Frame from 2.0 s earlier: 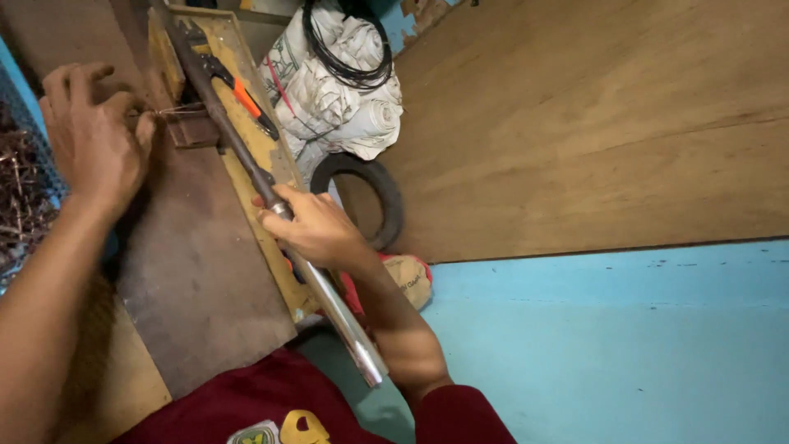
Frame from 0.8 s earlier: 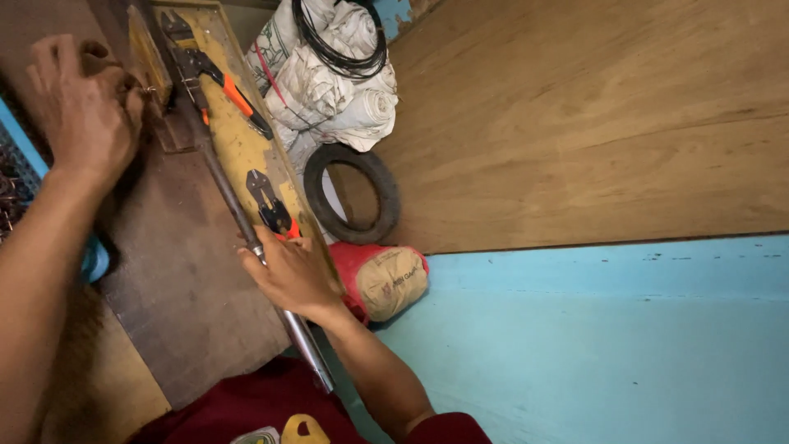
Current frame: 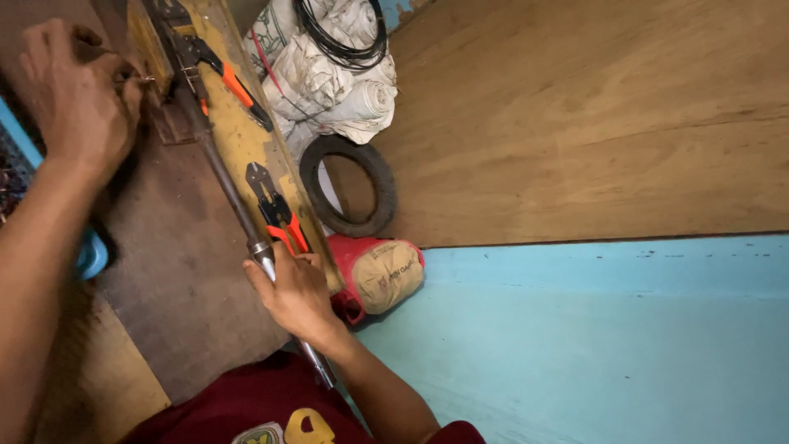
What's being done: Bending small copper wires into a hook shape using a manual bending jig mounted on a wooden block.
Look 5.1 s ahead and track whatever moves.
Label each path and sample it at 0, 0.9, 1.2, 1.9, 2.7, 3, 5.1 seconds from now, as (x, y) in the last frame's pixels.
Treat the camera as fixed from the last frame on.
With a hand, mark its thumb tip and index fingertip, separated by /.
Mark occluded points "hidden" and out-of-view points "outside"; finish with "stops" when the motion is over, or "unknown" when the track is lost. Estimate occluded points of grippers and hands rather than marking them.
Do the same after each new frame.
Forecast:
left hand: (137, 79)/(116, 65) (145, 80)/(115, 75) (140, 86)/(121, 62) (142, 68)/(124, 62) (107, 51)/(92, 7) (129, 85)/(117, 71) outside
right hand: (247, 268)/(271, 247) (246, 268)/(267, 271) (244, 269)/(264, 267) (245, 269)/(261, 267) (243, 262)/(264, 258) (258, 262)/(279, 236) (247, 264)/(258, 258)

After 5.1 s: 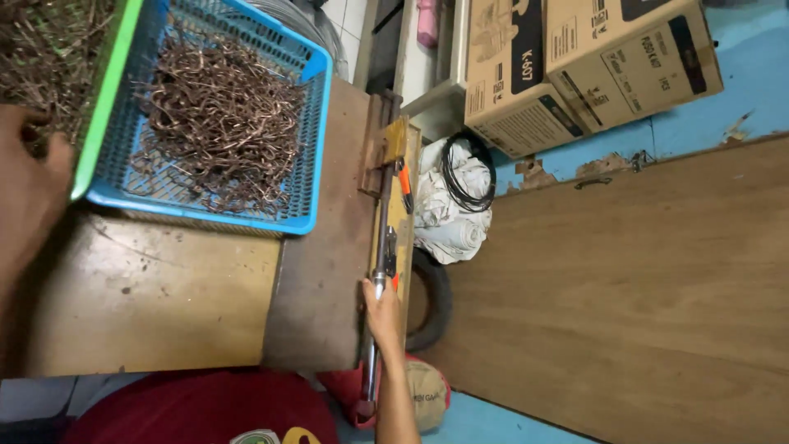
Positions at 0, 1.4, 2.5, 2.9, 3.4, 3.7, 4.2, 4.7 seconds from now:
long steel lever handle: (381, 261) (389, 254) (389, 254) (389, 254) (386, 271) (382, 268) (409, 262) (405, 264)
small copper wire hook: hidden (246, 187) (321, 234) (345, 239) (372, 199) (372, 182) (380, 175) (377, 168)
left hand: (56, 136)/(49, 122) (189, 158)/(182, 147) (309, 227)/(308, 225) (336, 233)/(332, 227) (347, 198)/(340, 193) (353, 176)/(339, 180) (371, 168)/(355, 167) (370, 165)/(359, 165)
right hand: (366, 281)/(370, 285) (253, 196)/(254, 180) (324, 243)/(330, 232) (353, 249)/(357, 233) (366, 280)/(395, 272) (366, 294)/(382, 289) (396, 292)/(407, 300) (394, 291)/(398, 295)

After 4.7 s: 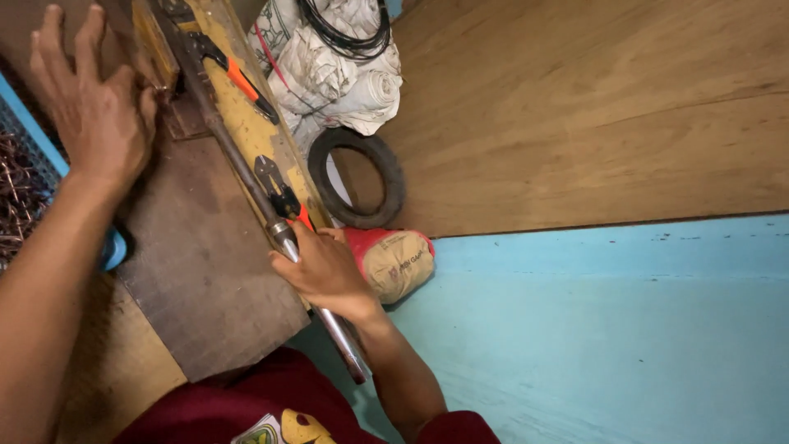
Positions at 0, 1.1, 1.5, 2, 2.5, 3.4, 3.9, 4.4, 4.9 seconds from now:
long steel lever handle: (270, 215) (261, 229) (264, 228) (261, 230) (261, 235) (265, 237) (264, 236) (267, 224) (267, 230)
small copper wire hook: (162, 90) (155, 82) (160, 82) (159, 81) hidden hidden hidden (174, 103) (143, 140)
left hand: (146, 90)/(131, 100) (142, 79)/(126, 71) (146, 78)/(122, 73) (151, 80)/(133, 74) (155, 82)/(134, 72) (149, 82)/(136, 74) (150, 83)/(140, 69) (161, 111)/(157, 107) (107, 157)/(92, 153)
right hand: (276, 254)/(288, 250) (262, 262)/(278, 241) (259, 262)/(278, 240) (258, 262)/(274, 253) (257, 261)/(275, 256) (273, 292)/(286, 273) (273, 285)/(286, 280) (280, 293)/(299, 291) (282, 292)/(297, 291)

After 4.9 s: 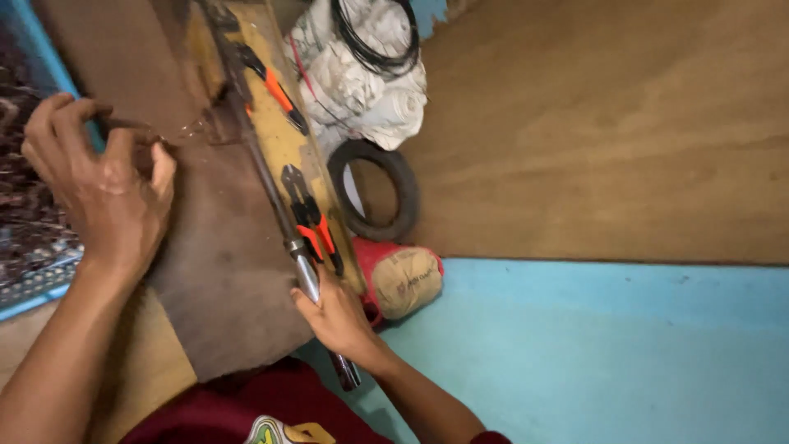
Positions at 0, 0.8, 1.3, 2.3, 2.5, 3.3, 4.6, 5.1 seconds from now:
long steel lever handle: (287, 231) (279, 231) (279, 235) (282, 231) (282, 232) (278, 236) (254, 252) (254, 252)
left hand: (147, 146)/(135, 142) outside outside (7, 252)/outside (67, 246)/(48, 228) (51, 223)/(63, 234) outside (29, 276)/(19, 261)
right hand: (295, 292)/(311, 294) (286, 285)/(300, 285) (285, 288)/(296, 288) (288, 282)/(301, 274) (287, 280)/(301, 274) (282, 284)/(295, 273) (45, 251)/(67, 250) (46, 240)/(51, 257)

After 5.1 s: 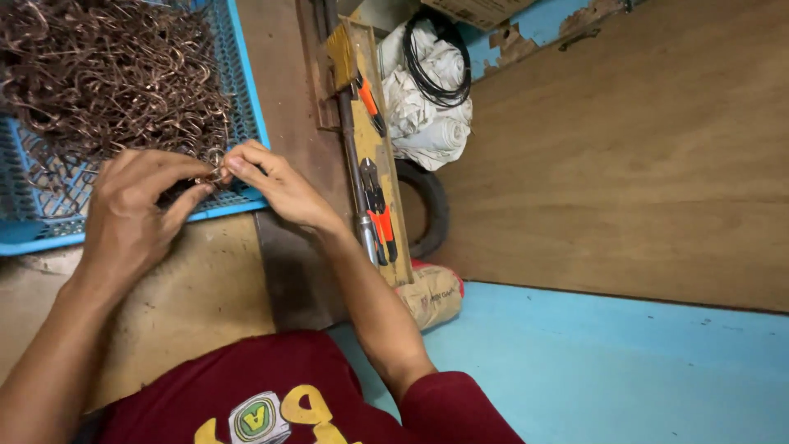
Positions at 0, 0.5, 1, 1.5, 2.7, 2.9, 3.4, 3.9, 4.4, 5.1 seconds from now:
small copper wire hook: (217, 168) (202, 167) hidden hidden (204, 142) (206, 143) (204, 159) (191, 175) (190, 169) (185, 169)
left hand: (210, 188)/(209, 175) (174, 167)/(167, 159) (170, 165)/(170, 160) (184, 172)/(179, 170) (160, 164)/(165, 143) (185, 189)/(192, 177) (131, 144)/(130, 133) (71, 15)/(74, 23) (129, 20)/outside (123, 18)/(101, 5)
right hand: (231, 162)/(222, 179) (204, 177)/(211, 174) (202, 162)/(188, 139) (184, 168)/(173, 145) (207, 160)/(212, 151) (211, 160)/(216, 152) (208, 171)/(207, 164) (191, 188)/(195, 184) (189, 186)/(193, 179) (184, 184)/(188, 178)

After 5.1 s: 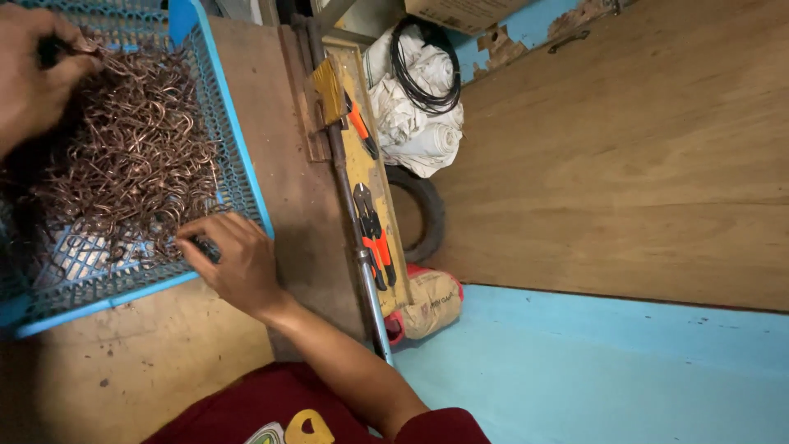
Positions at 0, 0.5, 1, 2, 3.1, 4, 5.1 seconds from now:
small copper wire hook: (176, 227) (203, 214) (227, 192) (227, 187) (220, 198) (220, 203) (209, 209)
small copper wire hook: hidden hidden hidden (183, 184) (183, 198) (179, 205) (183, 208)
left hand: (99, 60)/(75, 49) (86, 76)/(75, 66) (122, 147)/(118, 141) (166, 182)/(177, 166) (173, 191)/(171, 164) (168, 193)/(175, 169) (168, 215)/(172, 202)
right hand: (177, 242)/(181, 236) (206, 234)/(211, 221) (236, 201)/(233, 190) (237, 197)/(232, 186) (229, 208)/(224, 200) (226, 210)/(228, 202) (212, 213)/(219, 206)

